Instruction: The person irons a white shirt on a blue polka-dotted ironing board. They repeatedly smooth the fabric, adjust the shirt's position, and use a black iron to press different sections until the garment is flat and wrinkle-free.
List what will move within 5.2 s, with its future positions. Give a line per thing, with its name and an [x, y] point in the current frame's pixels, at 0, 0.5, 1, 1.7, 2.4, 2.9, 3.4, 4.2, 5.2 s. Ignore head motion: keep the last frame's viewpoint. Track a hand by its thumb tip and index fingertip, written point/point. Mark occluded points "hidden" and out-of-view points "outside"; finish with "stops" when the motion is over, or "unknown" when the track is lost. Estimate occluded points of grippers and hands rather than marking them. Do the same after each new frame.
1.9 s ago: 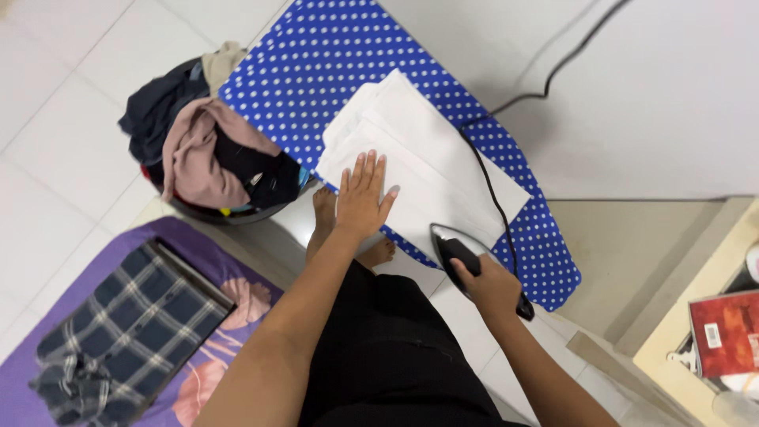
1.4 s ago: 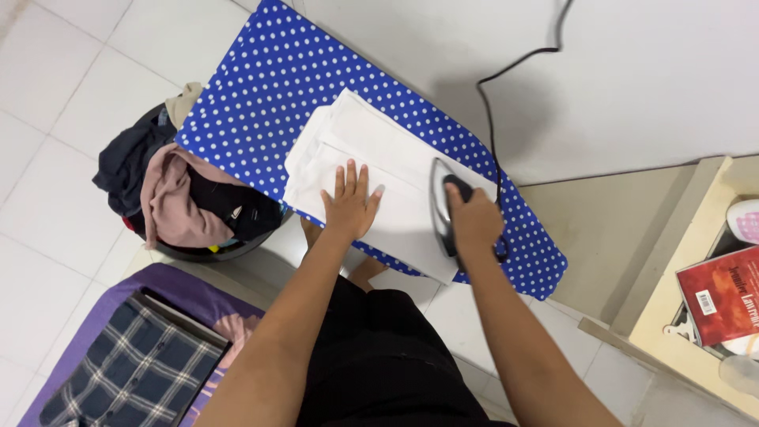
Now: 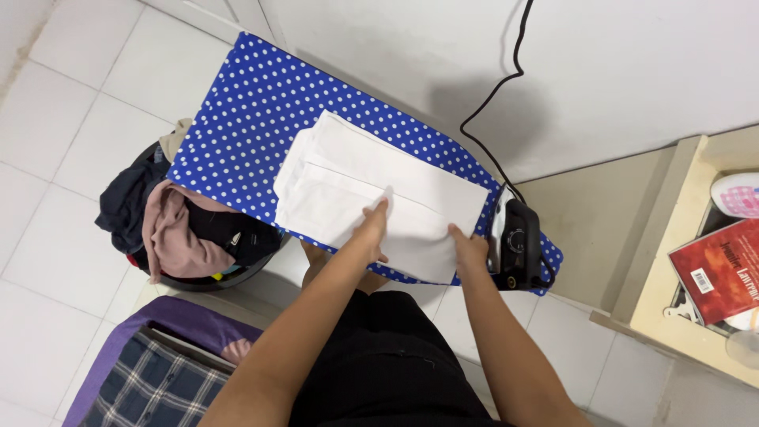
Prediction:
white folded shirt with grey pattern: [379, 199] [364, 208] [338, 194] [337, 184] stops
black corded iron: [517, 241] [517, 241] [502, 233] [375, 222] [289, 215] [337, 229] [314, 220] [379, 235] [315, 120]
left hand: [383, 198]/[365, 209] [291, 163]/[333, 154] [241, 195]/[262, 192] [246, 188]/[246, 194] [229, 191]/[239, 194] [238, 198]/[249, 203] [260, 201]/[266, 210] [279, 196]/[277, 184] [311, 185]/[301, 152]
right hand: [450, 222]/[457, 228] [418, 247]/[425, 259] [479, 233]/[497, 216] [355, 226]/[384, 219] [277, 225]/[309, 224] [322, 234]/[350, 239] [299, 226]/[330, 225] [371, 224]/[398, 233] [303, 110]/[332, 114]

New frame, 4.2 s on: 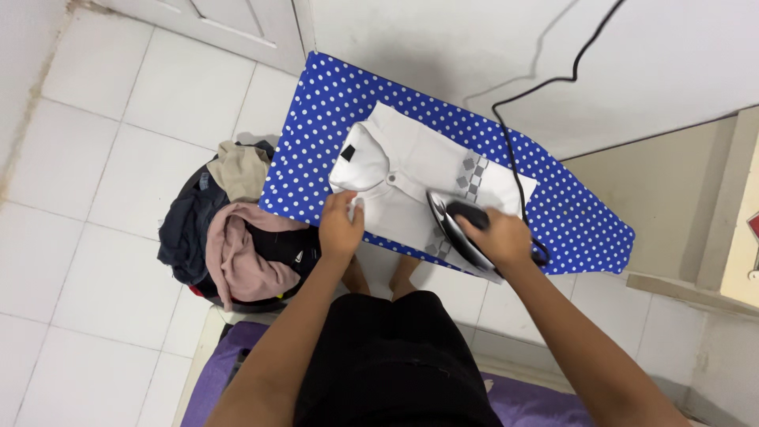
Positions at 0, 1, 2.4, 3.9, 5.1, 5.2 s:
black corded iron: [477, 235] [397, 131] [469, 182] [362, 195] [475, 199] [492, 210]
left hand: [358, 207]/[353, 195] [384, 192]/[372, 160] [399, 215]/[375, 194] [330, 238]/[321, 222] [399, 223]/[386, 201] [394, 223]/[383, 201]
right hand: [457, 224]/[482, 228] [370, 117]/[396, 116] [440, 182]/[461, 174] [336, 195]/[359, 190] [450, 203]/[470, 195] [471, 217]/[495, 209]

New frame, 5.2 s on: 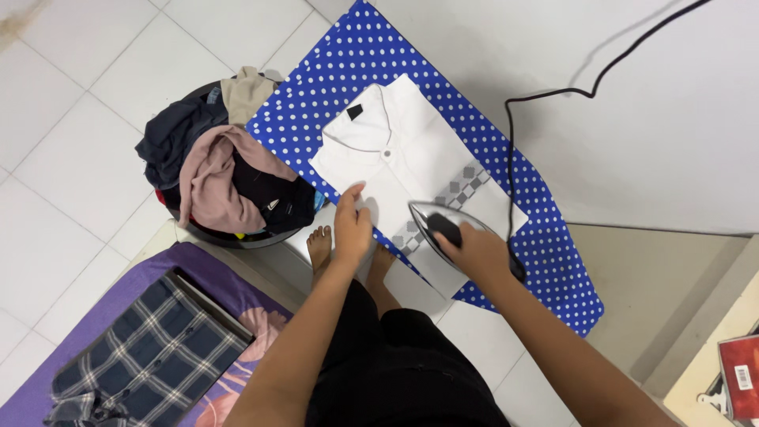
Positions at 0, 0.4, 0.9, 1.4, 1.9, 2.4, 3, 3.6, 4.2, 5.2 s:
white folded shirt with grey pattern: [415, 184] [415, 184] [415, 184] [415, 184] [415, 184] [415, 184] [415, 184] [415, 184] [415, 184] [419, 207]
black corded iron: [460, 240] [422, 239] [472, 278] [515, 238] [421, 143] [494, 213] [410, 204] [376, 191] [462, 281] [541, 186]
left hand: [362, 211]/[361, 185] [361, 208]/[365, 184] [379, 208]/[378, 175] [387, 194]/[377, 159] [383, 192]/[373, 155] [387, 192]/[375, 157] [327, 221]/[322, 195] [316, 230]/[310, 205] [380, 231]/[386, 235] [404, 239]/[411, 235]
right hand: [438, 237]/[463, 241] [396, 237]/[424, 243] [457, 270]/[482, 280] [510, 205]/[525, 226] [400, 106]/[426, 113] [486, 174]/[509, 193] [381, 214]/[407, 208] [337, 199]/[365, 191] [436, 284]/[463, 284] [558, 205]/[578, 214]

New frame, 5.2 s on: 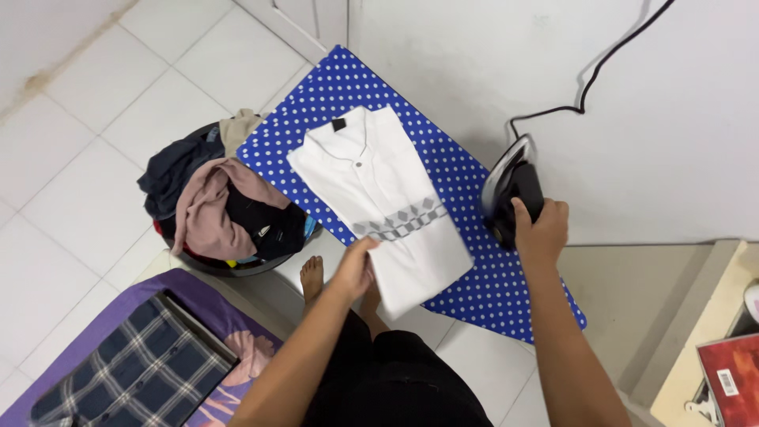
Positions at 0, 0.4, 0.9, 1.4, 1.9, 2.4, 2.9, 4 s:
white folded shirt with grey pattern: [382, 204] [377, 216] [380, 223] [185, 290] outside outside [83, 379] hidden
black corded iron: [512, 192] [495, 183] [493, 205] stops
left hand: [376, 240]/[384, 238] [348, 235]/[365, 227] [350, 233]/[377, 224] [210, 303]/[235, 271] outside outside outside [452, 275]/[462, 255]
right hand: [515, 200]/[535, 208] [493, 207]/[504, 206] [460, 261]/[441, 271] [171, 312]/[178, 254] [120, 388]/[130, 341] [136, 363]/[145, 327] [195, 322]/[202, 292] [468, 299]/[492, 269]

